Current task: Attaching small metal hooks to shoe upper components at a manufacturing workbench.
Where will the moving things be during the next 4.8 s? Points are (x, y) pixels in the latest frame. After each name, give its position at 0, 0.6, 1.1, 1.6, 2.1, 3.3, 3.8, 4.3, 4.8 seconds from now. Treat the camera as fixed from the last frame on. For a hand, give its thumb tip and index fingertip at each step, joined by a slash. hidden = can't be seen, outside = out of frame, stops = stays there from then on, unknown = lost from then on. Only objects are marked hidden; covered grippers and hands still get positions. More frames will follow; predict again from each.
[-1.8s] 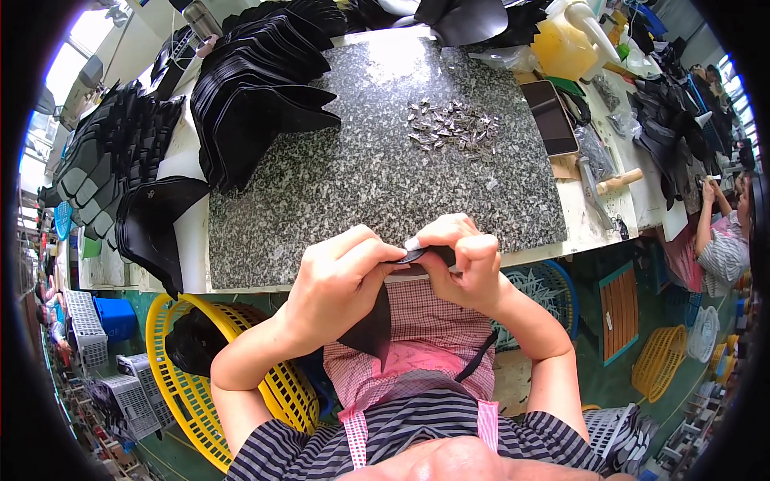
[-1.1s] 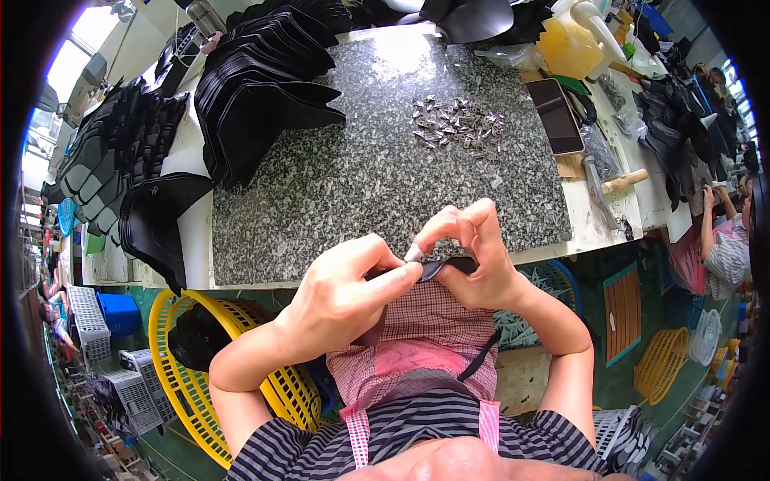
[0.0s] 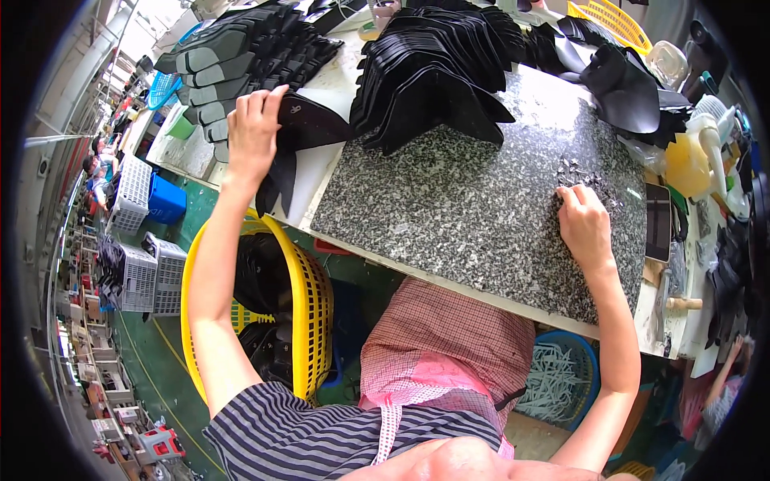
black leather shoe upper: (438, 99) (438, 99) (438, 99) (438, 99) (438, 99) (490, 296) (486, 300) (491, 297) (505, 305)
small metal hook: (562, 192) (552, 266) (540, 308) (538, 297) (548, 263) (554, 274) (553, 281) (567, 293) (582, 306)
left hand: (274, 124)/(285, 87) (546, 266)/(547, 259) (543, 294)/(541, 301) (539, 292)/(538, 289) (514, 177)/(510, 151) (520, 272)/(531, 253) (513, 280)/(532, 266) (495, 278)/(514, 270) (512, 282)/(516, 277)
right hand: (567, 204)/(564, 190) (549, 266)/(573, 268) (533, 312)/(568, 320) (529, 298)/(568, 307) (543, 268)/(573, 283) (541, 275)/(590, 276) (541, 276)/(587, 272) (531, 278)/(580, 266) (528, 285)/(559, 298)

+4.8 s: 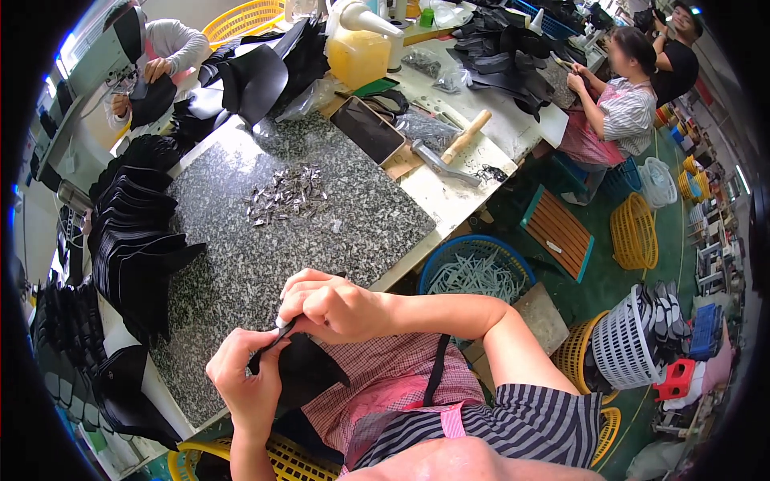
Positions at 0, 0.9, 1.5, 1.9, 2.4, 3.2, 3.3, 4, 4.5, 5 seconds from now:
black leather shoe upper: (295, 358) (301, 367) (231, 393) (125, 391) stops
small metal hook: (280, 335) (295, 352) (233, 369) (112, 375) stops
small metal hook: hidden hidden hidden hidden (275, 186) (303, 295) (297, 293) (313, 320) (318, 341) (303, 336)
left hand: (279, 340)/(269, 341) (283, 362)/(285, 352) (219, 387)/(211, 381) (116, 389)/(103, 382) (221, 315)/(209, 301) (300, 294)/(305, 297) (294, 292)/(300, 295) (311, 321)/(313, 318) (318, 340)/(321, 339) (153, 259)/(118, 254)
right hand: (291, 328)/(307, 316) (306, 347)/(291, 319) (264, 337)/(248, 307) (279, 211)/(262, 200) (281, 186)/(275, 182) (305, 294)/(303, 293) (301, 288)/(296, 288) (321, 315)/(316, 299) (341, 351)/(339, 345) (316, 330)/(296, 324)

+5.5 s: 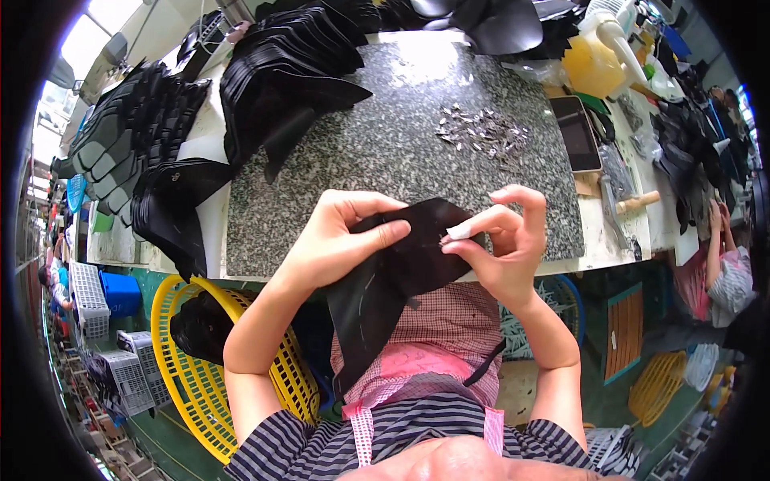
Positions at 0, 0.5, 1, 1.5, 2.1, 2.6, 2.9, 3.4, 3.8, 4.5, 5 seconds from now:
black leather shoe upper: (383, 274) (396, 291) (396, 290) (418, 286) (423, 264) (417, 269) (341, 271) (181, 191) (177, 200) stops
small metal hook: (443, 240) (451, 252) (454, 250) hidden hidden hidden (372, 253) (188, 170) (182, 176) stops
small metal hook: hidden hidden hidden hidden hidden hidden hidden (454, 133) (448, 142) (452, 261) (436, 287)
left hand: (408, 229)/(415, 217) (421, 252)/(433, 240) (425, 253)/(438, 244) (426, 269)/(437, 258) (429, 300)/(441, 285) (417, 297)/(430, 282) (335, 260)/(332, 247) (170, 186)/(162, 164) (390, 199)/(387, 183) (443, 267)/(444, 255) (434, 288)/(443, 272)
right hand: (449, 241)/(495, 195) (455, 247)/(513, 225) (455, 238)/(510, 203) (461, 254)/(506, 278) (461, 273)/(478, 273) (447, 269)/(482, 264) (428, 222)/(451, 193) (466, 143)/(457, 129) (459, 147)/(447, 135) (459, 260)/(465, 244) (449, 284)/(460, 292)

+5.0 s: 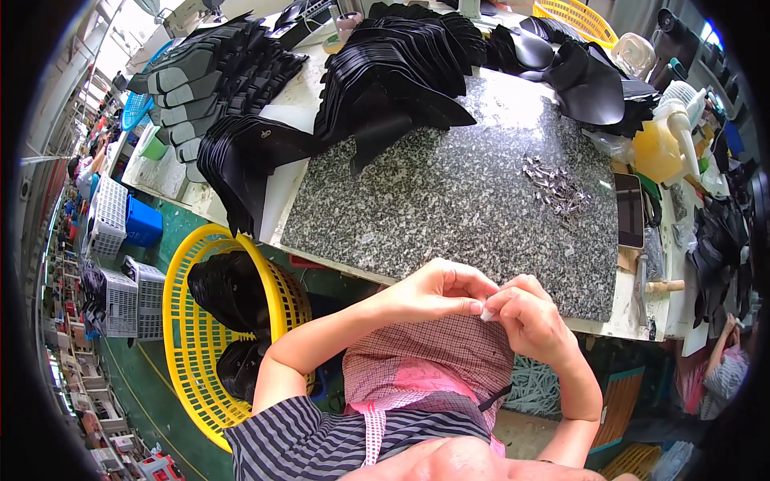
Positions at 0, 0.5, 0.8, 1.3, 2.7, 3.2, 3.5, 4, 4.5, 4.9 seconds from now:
black leather shoe upper: (397, 108) (397, 108) (401, 106) (419, 135) (449, 304) (467, 302) (486, 284) (482, 285) (467, 289) (324, 212)
small metal hook: (485, 310) (495, 288) (504, 277) (499, 288) (503, 274) (501, 286) (508, 292) (502, 312) (488, 307) (341, 179)
left hand: (484, 310)/(494, 299) (487, 288)/(489, 280) (423, 127)/(405, 96) (417, 124)/(390, 94) (488, 281)/(503, 266) (475, 284)/(496, 281) (482, 292)/(505, 289) (474, 319)/(502, 305) (465, 307)/(487, 302) (321, 195)/(312, 185)
right hand: (495, 311)/(505, 319) (501, 291)/(512, 296) (513, 278)/(530, 282) (503, 291)/(512, 286) (507, 272)/(549, 262) (510, 289)/(539, 311) (522, 291)/(525, 292) (509, 307)/(530, 311) (501, 300)/(539, 305) (503, 278)/(540, 253)

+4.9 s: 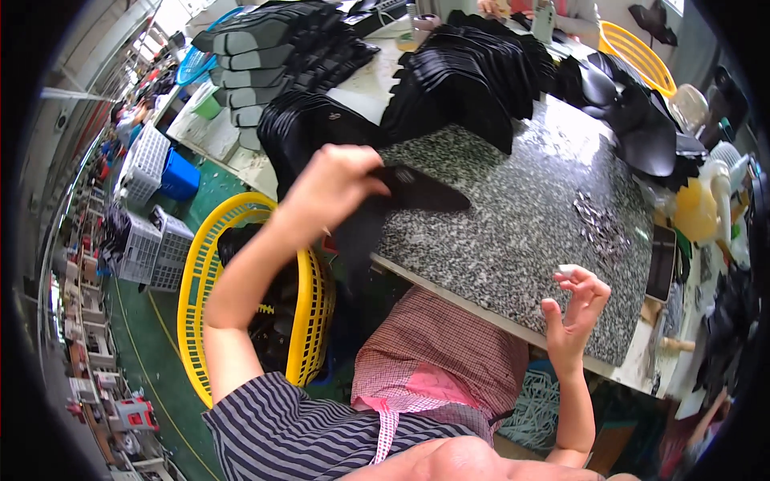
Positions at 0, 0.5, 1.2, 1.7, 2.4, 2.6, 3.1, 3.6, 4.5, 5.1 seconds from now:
black leather shoe upper: (379, 204) (301, 139) (300, 350) hidden hidden hidden hidden hidden hidden hidden
black leather shoe upper: (457, 101) (457, 101) (457, 101) (457, 101) (482, 131) (509, 195) (582, 250) (582, 250) (582, 250) (531, 222)
stack of black leather shoe uppers: (296, 130) (303, 142) (293, 356) (275, 324) hidden hidden hidden hidden hidden hidden
small metal hook: hidden hidden hidden hidden hidden (577, 222) (579, 297) (535, 336) (510, 340) (523, 322)
left hand: (381, 187)/(375, 175) (297, 139)/(287, 108) (298, 369)/(274, 348) (317, 216)/(319, 210) (474, 100)/(478, 77) (496, 166)/(508, 143) (539, 300)/(549, 272) (525, 330)/(524, 325) (508, 334)/(515, 327) (516, 222)/(534, 192)
right hand: (539, 304)/(578, 287) (560, 283)/(572, 275) (549, 285)/(555, 287) (539, 282)/(544, 282) (593, 242)/(597, 233) (582, 239)/(583, 233) (583, 302)/(597, 298) (540, 344)/(567, 328) (524, 347)/(532, 355) (530, 325)/(548, 330)

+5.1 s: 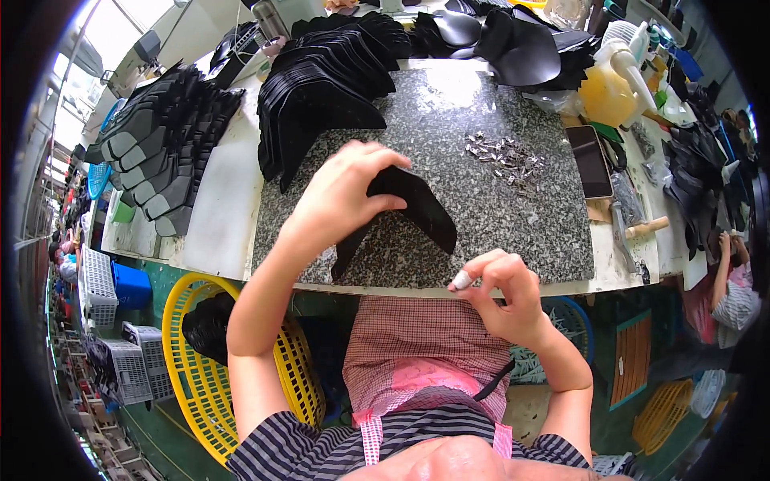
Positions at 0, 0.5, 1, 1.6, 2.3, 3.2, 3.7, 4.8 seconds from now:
black leather shoe upper: (397, 195) (420, 291) (423, 294) (449, 264) (432, 280) (204, 194) stops
small metal hook: (451, 287) (466, 254) (467, 259) (466, 280) (462, 295) hidden hidden hidden
small metal hook: hidden hidden hidden hidden hidden hidden (493, 163) (461, 217)
left hand: (402, 197)/(407, 161) (439, 269)/(450, 246) (439, 274)/(459, 252) (437, 291)/(457, 278) (432, 312)/(452, 297) (194, 180)/(190, 150) (362, 202)/(363, 177) (456, 210)/(456, 209)
right hand: (463, 286)/(479, 285) (471, 254)/(512, 237) (468, 252)/(516, 231) (480, 270)/(518, 288) (471, 289)/(506, 285) (377, 333)/(363, 320) (495, 171)/(496, 163) (468, 219)/(468, 210)

